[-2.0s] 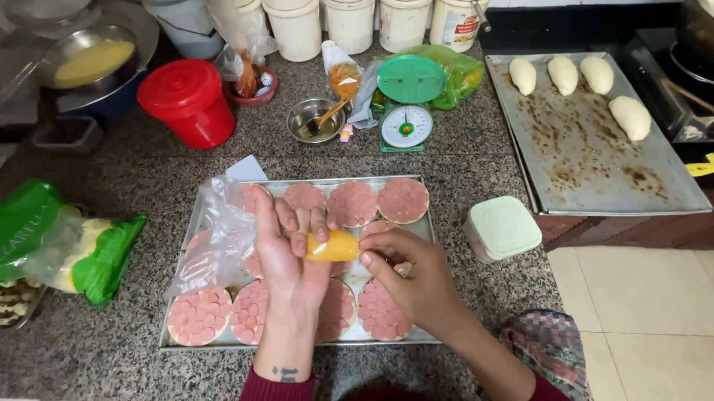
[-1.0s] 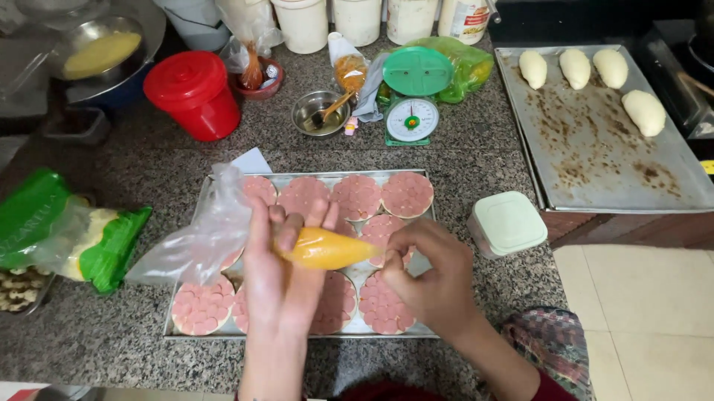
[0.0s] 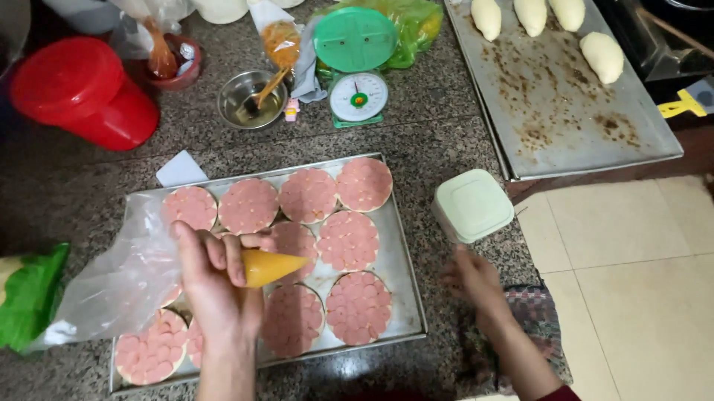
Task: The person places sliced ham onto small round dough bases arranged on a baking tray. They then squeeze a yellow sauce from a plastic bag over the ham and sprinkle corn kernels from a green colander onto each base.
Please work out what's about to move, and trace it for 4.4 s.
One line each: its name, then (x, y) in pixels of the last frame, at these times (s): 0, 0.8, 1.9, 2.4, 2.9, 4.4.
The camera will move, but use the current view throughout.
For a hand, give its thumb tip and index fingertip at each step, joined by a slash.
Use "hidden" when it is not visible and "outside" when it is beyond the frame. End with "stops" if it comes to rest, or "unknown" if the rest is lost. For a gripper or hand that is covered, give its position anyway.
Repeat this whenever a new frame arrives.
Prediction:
clear plastic piping bag of yellow sauce: (167, 271) (283, 153) (323, 182) (307, 183) (291, 160) (237, 169)
left hand: (180, 230)/(223, 266) (306, 133)/(325, 169) (349, 154)/(352, 152) (335, 179)/(335, 192) (326, 152)/(332, 180) (273, 162)/(285, 189)
right hand: (457, 245)/(450, 257) (412, 207)/(423, 196) (409, 217)/(411, 203) (409, 214)/(410, 201) (413, 216)/(415, 204) (421, 213)/(421, 203)

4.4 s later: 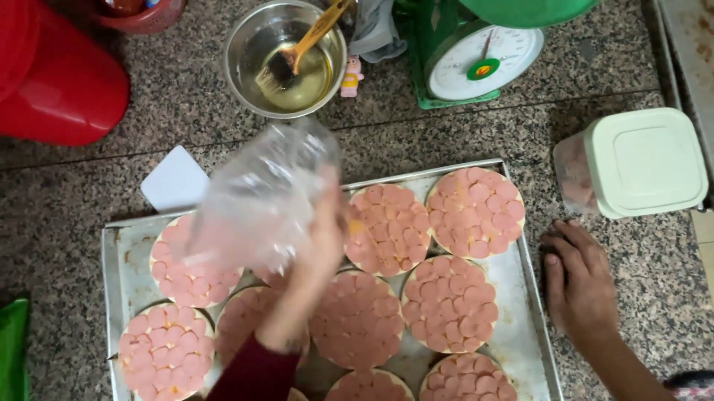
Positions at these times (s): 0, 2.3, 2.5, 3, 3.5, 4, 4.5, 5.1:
clear plastic piping bag of yellow sauce: (271, 198) (167, 258) (92, 276) (132, 249) (108, 267) (41, 290) outside (4, 383)
left hand: (331, 186)/(350, 228) (222, 224)/(234, 220) (144, 229)/(192, 263) (180, 218)/(218, 233) (173, 242)/(186, 239) (112, 249)/(141, 263) outside/(43, 320) (82, 322)/(108, 353)
right hand: (549, 257)/(546, 238) (565, 249)/(559, 231) (578, 241)/(565, 222) (312, 280)/(307, 278) (321, 277)/(317, 280) (305, 286)/(303, 290) (291, 305)/(291, 306) (268, 342)/(268, 343)

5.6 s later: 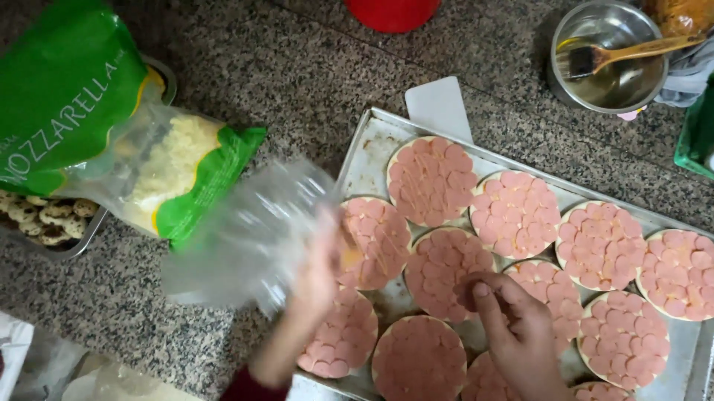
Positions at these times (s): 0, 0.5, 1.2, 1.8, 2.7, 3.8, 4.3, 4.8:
clear plastic piping bag of yellow sauce: (259, 236) (232, 257) (277, 328) (183, 334) outside (346, 366) (257, 351) (263, 386)
left hand: (321, 211)/(333, 242) (298, 234)/(312, 274) (343, 308)/(352, 285) (260, 296)/(279, 334) (196, 362)/(246, 394) (399, 361)/(390, 333) (342, 330)/(342, 298) (325, 344)/(350, 347)
right hand: (480, 287)/(463, 286) (469, 296)/(451, 297) (454, 328)/(436, 325) (448, 338)/(431, 334) (452, 353)/(437, 350) (530, 384)/(510, 374) (524, 384)/(506, 374) (537, 400)/(519, 388)

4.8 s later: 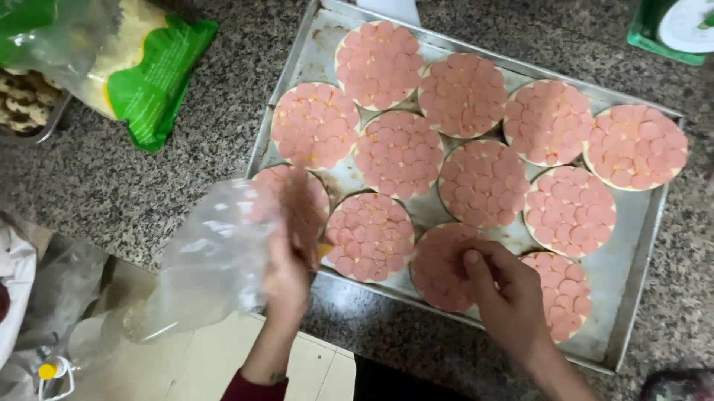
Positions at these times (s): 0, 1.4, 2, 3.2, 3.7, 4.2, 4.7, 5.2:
clear plastic piping bag of yellow sauce: (218, 256) (331, 217) (317, 262) (472, 246) (453, 214) (466, 292) (459, 210) (551, 153)
left hand: (278, 222)/(305, 232) (399, 229)/(400, 239) (376, 279)/(387, 252) (527, 264)/(544, 256) (513, 234)/(508, 257) (511, 288)/(512, 275) (505, 202)/(519, 241) (624, 163)/(605, 189)
right hand: (473, 256)/(460, 252) (559, 283)/(538, 279) (550, 286)/(530, 278) (671, 340)/(642, 327) (658, 332)/(629, 316) (644, 324)/(617, 310) (668, 298)/(643, 287) (677, 242)/(664, 224)

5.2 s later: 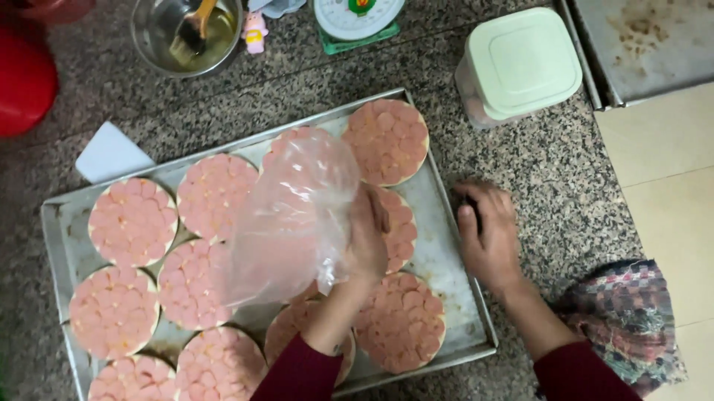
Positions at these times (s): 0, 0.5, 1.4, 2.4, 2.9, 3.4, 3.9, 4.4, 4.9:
clear plastic piping bag of yellow sauce: (296, 217) (283, 206) (286, 270) (170, 237) (194, 263) (224, 305) (66, 230) (138, 156) (2, 169)
left hand: (358, 186)/(373, 206) (363, 205)/(352, 194) (303, 213)/(322, 214) (235, 212)/(254, 196) (238, 235)/(237, 206) (271, 269)/(263, 247) (163, 251)/(179, 240) (177, 363)/(248, 303) (59, 267)/(104, 306)
right hand: (468, 204)/(458, 186) (468, 204)/(457, 184) (474, 206)/(461, 188) (469, 208)/(464, 191) (472, 207)/(466, 189) (472, 202)/(468, 184) (414, 220)/(403, 201) (73, 71)/(119, 150) (3, 126)/(27, 154)

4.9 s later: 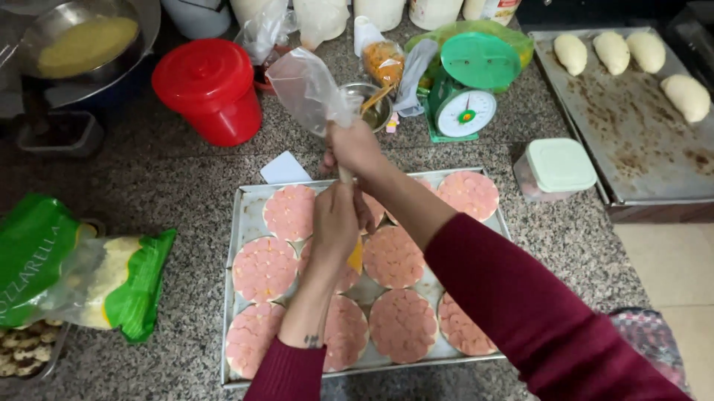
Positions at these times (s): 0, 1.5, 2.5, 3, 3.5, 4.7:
clear plastic piping bag of yellow sauce: (335, 139) (248, 207) (269, 224) (236, 228) (245, 274) (185, 264)
left hand: (352, 184)/(363, 209) (312, 195)/(305, 216) (323, 225)/(323, 228) (302, 246)/(302, 238) (308, 314)/(313, 299) (172, 226)/(210, 252)
right hand: (323, 125)/(324, 139) (336, 223)/(338, 207) (416, 231)/(406, 234) (409, 228)/(399, 231) (395, 230)/(385, 234) (349, 237)/(340, 235)

